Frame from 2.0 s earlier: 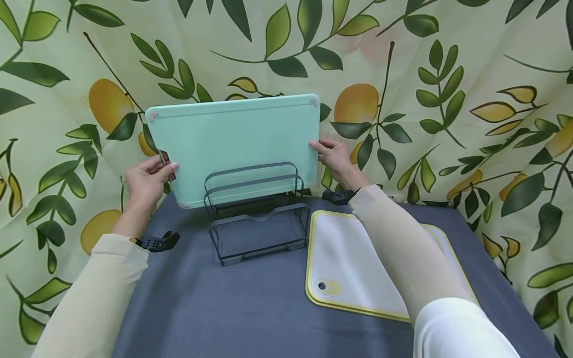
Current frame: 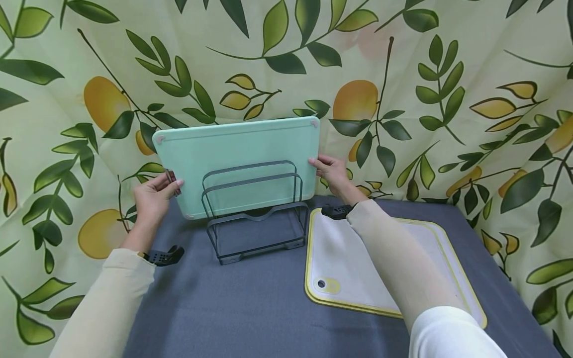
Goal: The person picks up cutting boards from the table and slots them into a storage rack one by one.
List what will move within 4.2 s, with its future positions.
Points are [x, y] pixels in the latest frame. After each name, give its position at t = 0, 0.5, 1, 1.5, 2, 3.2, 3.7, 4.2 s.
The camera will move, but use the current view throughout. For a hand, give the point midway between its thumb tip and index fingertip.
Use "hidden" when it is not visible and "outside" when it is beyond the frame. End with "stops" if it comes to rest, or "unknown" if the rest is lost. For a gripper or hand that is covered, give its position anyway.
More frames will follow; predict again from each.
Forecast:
left hand: [177, 175] [178, 178] [181, 175] [188, 171] [176, 169] [258, 217] [289, 223] [300, 238]
right hand: [313, 156] [312, 159] [314, 163] [318, 159] [339, 177] [445, 227] [450, 240] [453, 248]

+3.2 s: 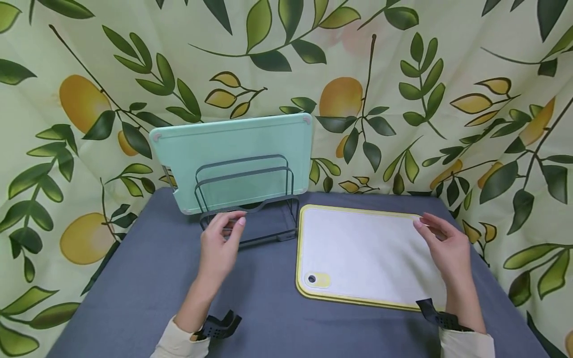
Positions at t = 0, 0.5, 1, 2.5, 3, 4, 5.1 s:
left hand: [246, 216] [278, 221] [290, 235] [306, 250] [311, 248] [313, 237] [307, 235]
right hand: [428, 219] [433, 232] [436, 239] [436, 240] [435, 242] [436, 243] [441, 243]

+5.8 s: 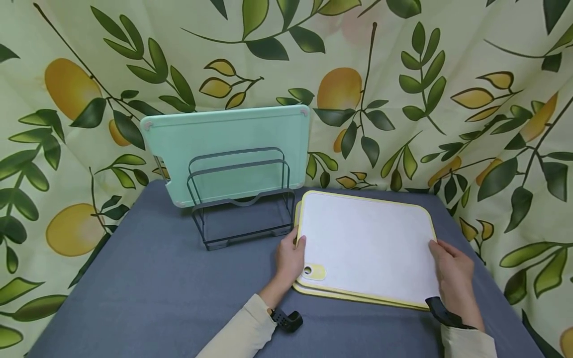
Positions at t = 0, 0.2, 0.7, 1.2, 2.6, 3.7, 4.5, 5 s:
white cutting board with yellow rim: [368, 245] [369, 245] [370, 246] [372, 244] [375, 233] [365, 224] [358, 221] [355, 217]
left hand: [304, 231] [305, 231] [305, 231] [306, 230] [304, 217] [290, 208] [282, 205] [274, 204]
right hand: [440, 241] [442, 244] [445, 244] [442, 244] [453, 234] [446, 227] [439, 225] [442, 221]

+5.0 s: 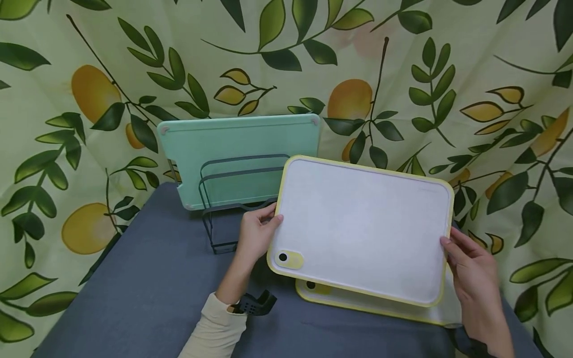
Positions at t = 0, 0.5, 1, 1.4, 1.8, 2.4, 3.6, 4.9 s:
white cutting board with yellow rim: [364, 225] [360, 222] [346, 217] [331, 208] [319, 196] [294, 180] [261, 133] [234, 97]
left hand: [283, 210] [277, 208] [261, 207] [246, 201] [232, 195] [205, 183] [172, 140] [145, 105]
right hand: [451, 231] [448, 229] [435, 218] [419, 204] [410, 190] [386, 169] [353, 116] [326, 81]

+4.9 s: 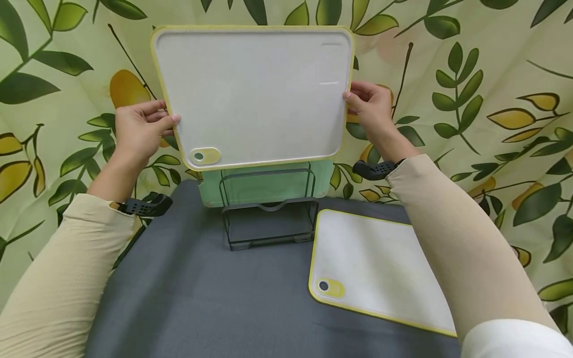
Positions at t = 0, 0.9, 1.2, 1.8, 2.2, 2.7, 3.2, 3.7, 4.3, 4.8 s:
white cutting board with yellow rim: [257, 100] [255, 115] [255, 120] [252, 130] [253, 134] [256, 142] [257, 147] [260, 153] [260, 162] [262, 168]
left hand: [174, 108] [174, 121] [176, 125] [175, 135] [177, 138] [184, 145] [186, 150] [188, 157] [191, 167] [194, 173]
right hand: [347, 86] [338, 100] [337, 106] [329, 119] [330, 124] [331, 130] [332, 136] [333, 142] [333, 150] [333, 156]

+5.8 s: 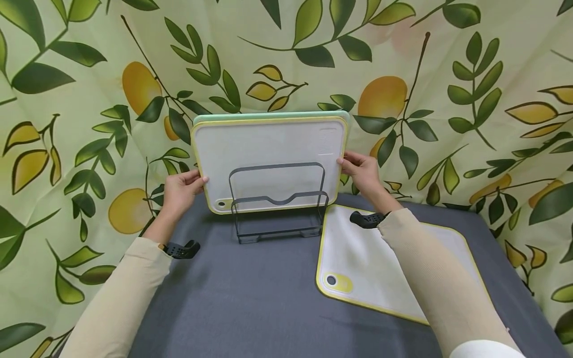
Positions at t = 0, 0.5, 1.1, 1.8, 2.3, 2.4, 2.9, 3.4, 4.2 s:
left hand: [205, 172] [207, 172] [201, 173] [244, 214] [270, 208] [277, 208] [313, 225] [322, 235] [325, 243]
right hand: [342, 155] [344, 154] [357, 175] [407, 222] [436, 239] [440, 239] [454, 253] [470, 259] [488, 268]

